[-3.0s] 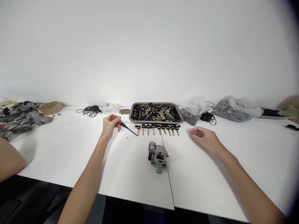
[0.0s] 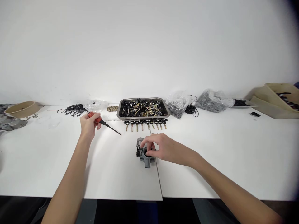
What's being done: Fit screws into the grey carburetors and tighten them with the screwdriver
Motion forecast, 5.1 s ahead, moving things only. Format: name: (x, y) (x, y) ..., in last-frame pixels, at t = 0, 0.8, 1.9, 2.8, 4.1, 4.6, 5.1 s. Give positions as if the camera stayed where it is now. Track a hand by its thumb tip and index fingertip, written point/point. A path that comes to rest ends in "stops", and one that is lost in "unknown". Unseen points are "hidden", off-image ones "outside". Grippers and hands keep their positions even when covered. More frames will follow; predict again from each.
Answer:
red-handled screwdriver: (102, 122) (102, 121) (119, 122) (127, 115) (114, 103) (131, 112) (140, 119)
tiny brass screw: (121, 135) (122, 135) (141, 133) (144, 133) (133, 135) (140, 143) (144, 149)
left hand: (101, 114)/(97, 117) (101, 114)/(98, 117) (117, 115)/(115, 118) (131, 111)/(126, 111) (121, 104)/(120, 98) (148, 109)/(138, 107) (157, 119)/(151, 116)
right hand: (149, 152)/(142, 150) (143, 141)/(140, 140) (140, 136)/(140, 135) (142, 135)/(142, 136) (151, 169)/(135, 147) (146, 165)/(137, 153) (146, 165)/(137, 153)

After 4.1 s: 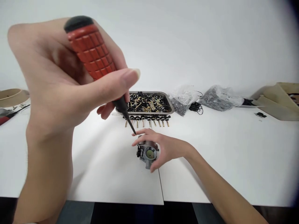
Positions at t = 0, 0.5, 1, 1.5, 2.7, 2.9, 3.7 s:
red-handled screwdriver: (110, 84) (136, 101) (151, 114) (155, 118) (164, 124) (165, 126) hidden
tiny brass screw: (136, 135) (145, 145) (152, 152) (152, 152) hidden hidden hidden
left hand: (122, 87)/(122, 75) (168, 97)/(148, 96) (187, 114)/(165, 110) (188, 115)/(168, 112) (189, 128)/(177, 124) (191, 129)/(177, 125) unknown
right hand: (153, 174)/(135, 147) (148, 168)/(137, 153) (148, 167)/(137, 153) (146, 164)/(137, 154) (146, 163)/(135, 152) (146, 163)/(136, 152) (150, 164)/(138, 150)

